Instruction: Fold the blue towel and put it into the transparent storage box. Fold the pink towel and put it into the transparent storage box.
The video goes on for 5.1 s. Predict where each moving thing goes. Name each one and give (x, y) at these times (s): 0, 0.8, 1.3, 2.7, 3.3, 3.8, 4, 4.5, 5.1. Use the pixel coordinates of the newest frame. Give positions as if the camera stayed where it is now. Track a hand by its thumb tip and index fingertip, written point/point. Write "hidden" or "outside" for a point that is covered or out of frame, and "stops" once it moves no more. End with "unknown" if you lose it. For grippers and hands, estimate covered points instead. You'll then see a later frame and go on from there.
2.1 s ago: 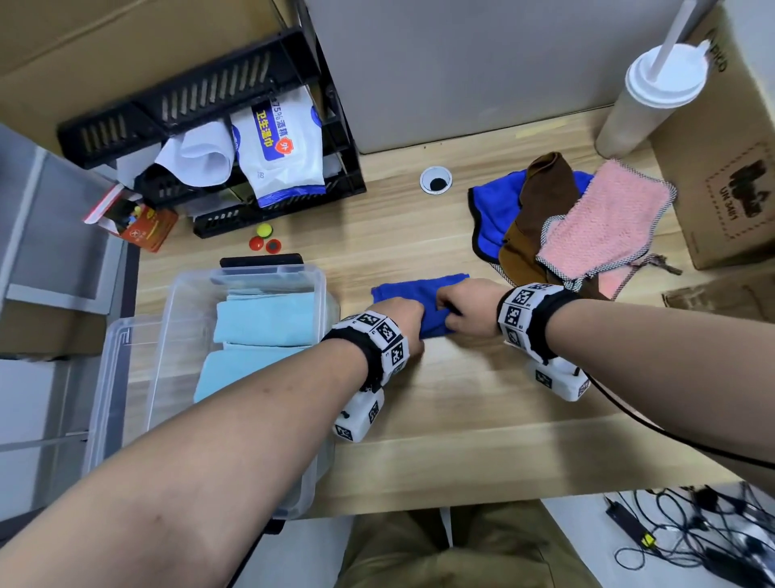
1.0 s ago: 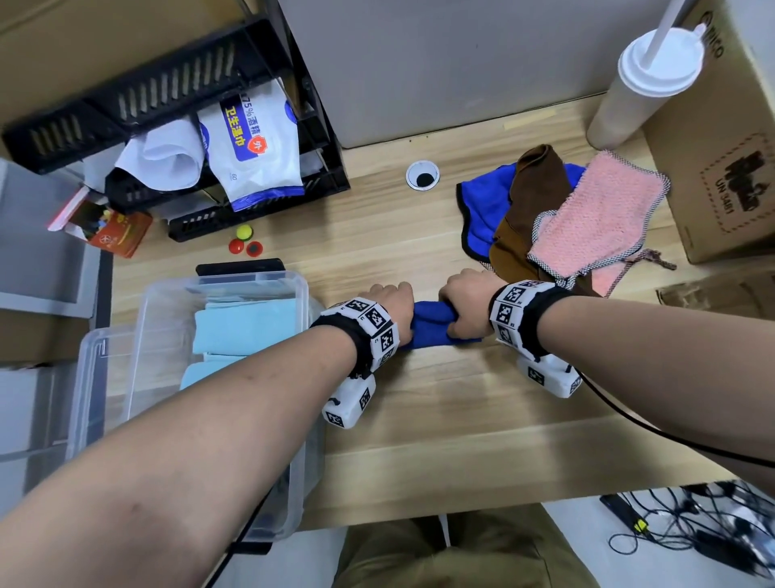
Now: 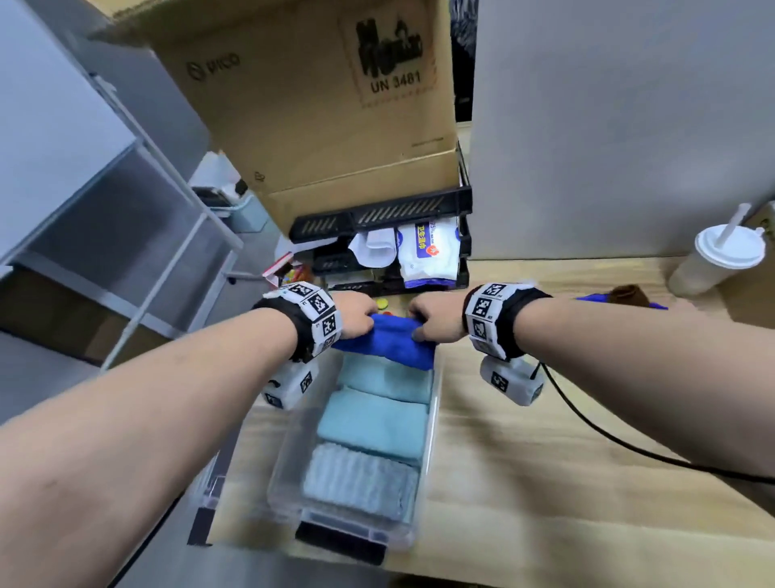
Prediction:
small blue towel: (390, 339) (383, 371) (384, 370) (402, 371) stops
pink towel with checkered trim: (684, 342) (684, 342) (684, 342) (695, 338) (548, 318) (526, 321) (518, 313) (528, 306) (538, 285)
left hand: (366, 320)/(362, 327) (360, 345)/(362, 345) (363, 384)/(363, 379) (545, 367)/(534, 360) (560, 301)/(546, 298) (468, 273)/(473, 280) (459, 268)/(458, 273) (484, 274)/(486, 284) (508, 255)/(523, 252)
right hand: (417, 335)/(424, 332) (408, 354)/(400, 348) (408, 396)/(412, 389) (631, 339)/(630, 346) (556, 266)/(567, 278) (604, 305)/(589, 300) (600, 296)/(594, 301) (587, 282)/(582, 291) (587, 262)/(556, 257)

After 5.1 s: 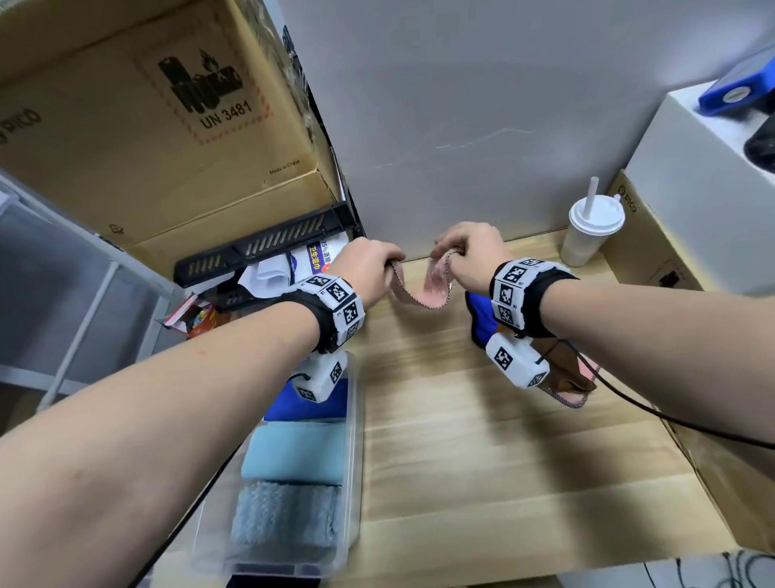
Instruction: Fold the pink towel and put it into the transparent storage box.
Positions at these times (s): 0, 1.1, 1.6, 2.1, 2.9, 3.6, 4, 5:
pink towel with checkered trim: (429, 286) (431, 330) (422, 299) (421, 299) (441, 416) (446, 410) (445, 408) (447, 386)
left hand: (387, 265)/(404, 259) (420, 290)/(418, 287) (382, 275)/(372, 283) (385, 266)/(383, 266) (413, 409)/(406, 407) (411, 386)/(407, 369) (446, 461)/(435, 422) (421, 372)/(420, 367)
right hand: (458, 259)/(430, 259) (437, 279)/(439, 263) (437, 268)/(435, 274) (441, 262)/(445, 274) (459, 407)/(464, 408) (450, 381)/(459, 374) (469, 453)/(449, 409) (460, 381)/(458, 374)

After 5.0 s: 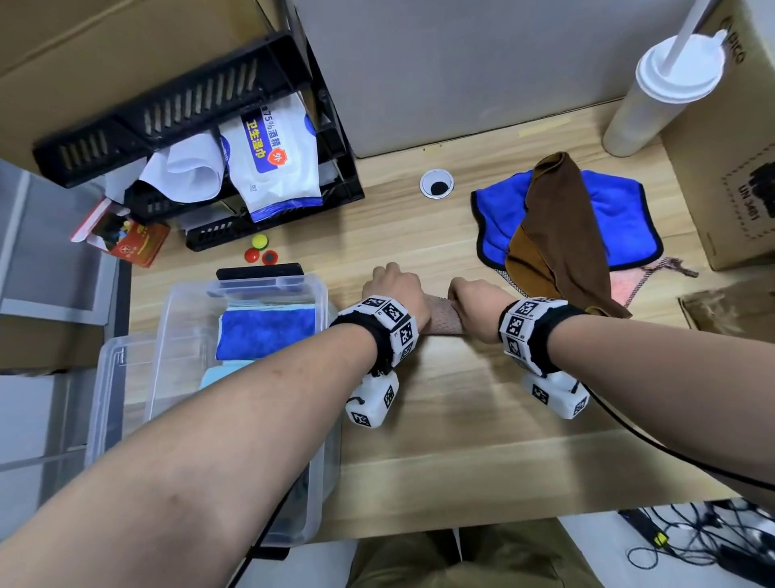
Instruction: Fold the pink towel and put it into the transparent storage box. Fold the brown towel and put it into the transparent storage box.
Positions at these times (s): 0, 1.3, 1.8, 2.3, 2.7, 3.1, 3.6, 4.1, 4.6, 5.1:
pink towel with checkered trim: (443, 316) (418, 275) (221, 322) (263, 337) (262, 340) (264, 339) (272, 338) stops
brown towel: (559, 236) (559, 236) (559, 236) (559, 236) (559, 236) (559, 236) (559, 236) (562, 219) (562, 208) (478, 246)
left hand: (411, 299)/(411, 291) (390, 255)/(389, 257) (187, 306)/(204, 302) (235, 324)/(231, 318) (251, 325)/(256, 323) (261, 342)/(245, 341) (326, 219)/(316, 219) (459, 269)/(449, 268) (451, 273)/(438, 275) (458, 191)/(470, 163)
right hand: (459, 308)/(457, 300) (419, 289)/(419, 273) (236, 306)/(228, 306) (289, 340)/(275, 328) (255, 333)/(274, 335) (280, 353)/(286, 354) (379, 215)/(370, 211) (549, 284)/(565, 251) (544, 252)/(552, 244) (474, 180)/(482, 171)

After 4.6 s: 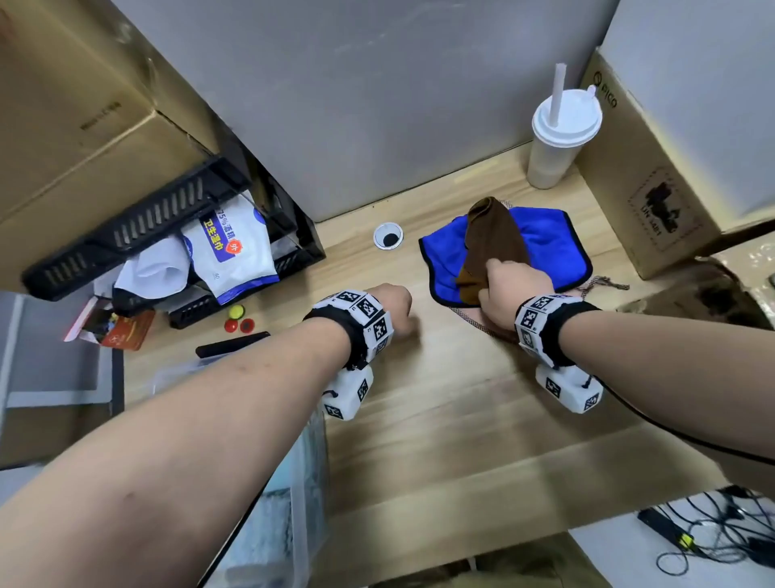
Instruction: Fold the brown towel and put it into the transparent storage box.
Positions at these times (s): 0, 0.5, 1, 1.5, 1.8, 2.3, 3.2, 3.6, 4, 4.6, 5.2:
brown towel: (492, 249) (411, 300) (361, 295) (380, 301) (373, 288) (363, 296) (357, 290) (357, 296) (371, 315) (370, 308) (376, 298)
left hand: (406, 320)/(396, 322) (387, 257)/(394, 232) (273, 286)/(287, 281) (353, 292)/(338, 258) (341, 257)/(322, 263) (325, 255)/(296, 250) (226, 245)/(237, 244) (277, 264)/(257, 263) (344, 236)/(333, 262) (373, 266)/(338, 264) (325, 256)/(332, 263)
right hand: (486, 288)/(492, 279) (398, 246)/(400, 241) (398, 258)/(395, 261) (342, 231)/(336, 230) (358, 244)/(349, 223) (410, 257)/(406, 255) (430, 287)/(437, 273) (407, 278)/(437, 273) (347, 253)/(336, 260) (349, 243)/(331, 254) (433, 217)/(432, 227)

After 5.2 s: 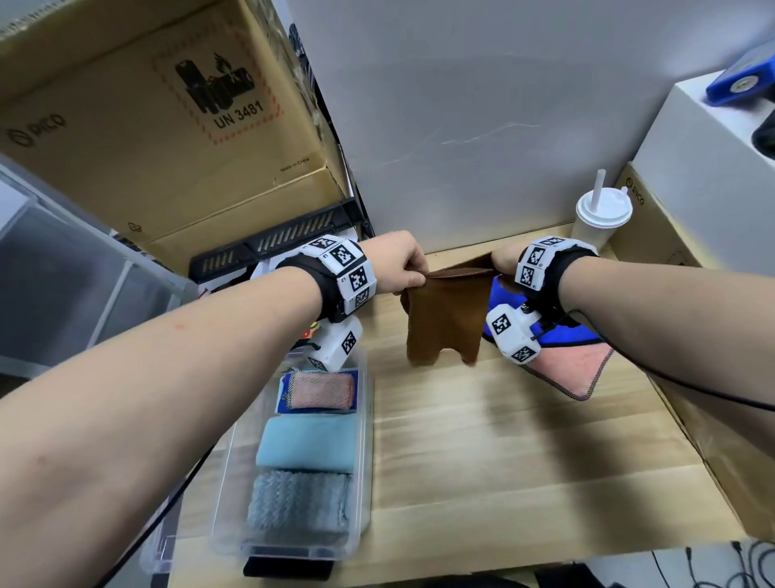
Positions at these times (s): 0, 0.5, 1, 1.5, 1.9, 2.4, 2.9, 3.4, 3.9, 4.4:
brown towel: (446, 315) (422, 283) (418, 288) (438, 338) (455, 415) (459, 416) (438, 355) (416, 326) (395, 289) (383, 289)
left hand: (422, 273)/(425, 279) (374, 257)/(379, 260) (365, 244)/(371, 247) (388, 345)/(389, 341) (405, 431)/(405, 421) (418, 439)/(421, 432) (406, 313)/(420, 312) (408, 271)/(427, 257) (370, 238)/(386, 210) (386, 240)/(406, 198)
right hand: (499, 260)/(498, 266) (455, 246)/(452, 236) (460, 225)/(461, 218) (482, 320)/(476, 311) (498, 408)/(493, 398) (504, 416)/(501, 413) (493, 383)/(478, 383) (445, 336)/(436, 279) (445, 323)/(448, 314) (411, 315)/(414, 299)

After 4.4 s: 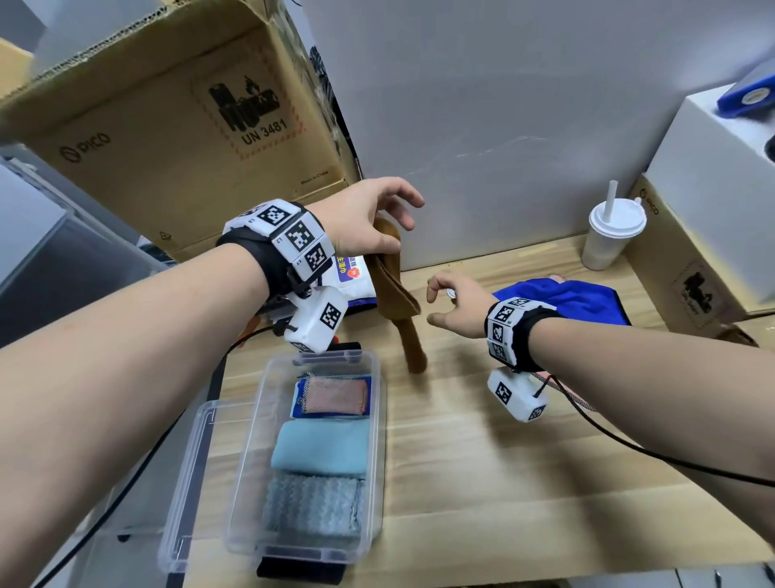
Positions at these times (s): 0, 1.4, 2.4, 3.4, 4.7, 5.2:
brown towel: (397, 295) (378, 287) (375, 314) (419, 317) (406, 276) (400, 271)
left hand: (400, 247)/(420, 207) (364, 234)/(383, 192) (310, 278)/(305, 277) (406, 278)/(417, 271) (405, 240)/(400, 243) (362, 247)/(359, 248)
right hand: (424, 321)/(427, 305) (412, 338)/(417, 335) (434, 313)/(449, 300) (412, 279)/(417, 259) (445, 291)/(432, 286) (438, 266)/(453, 276)

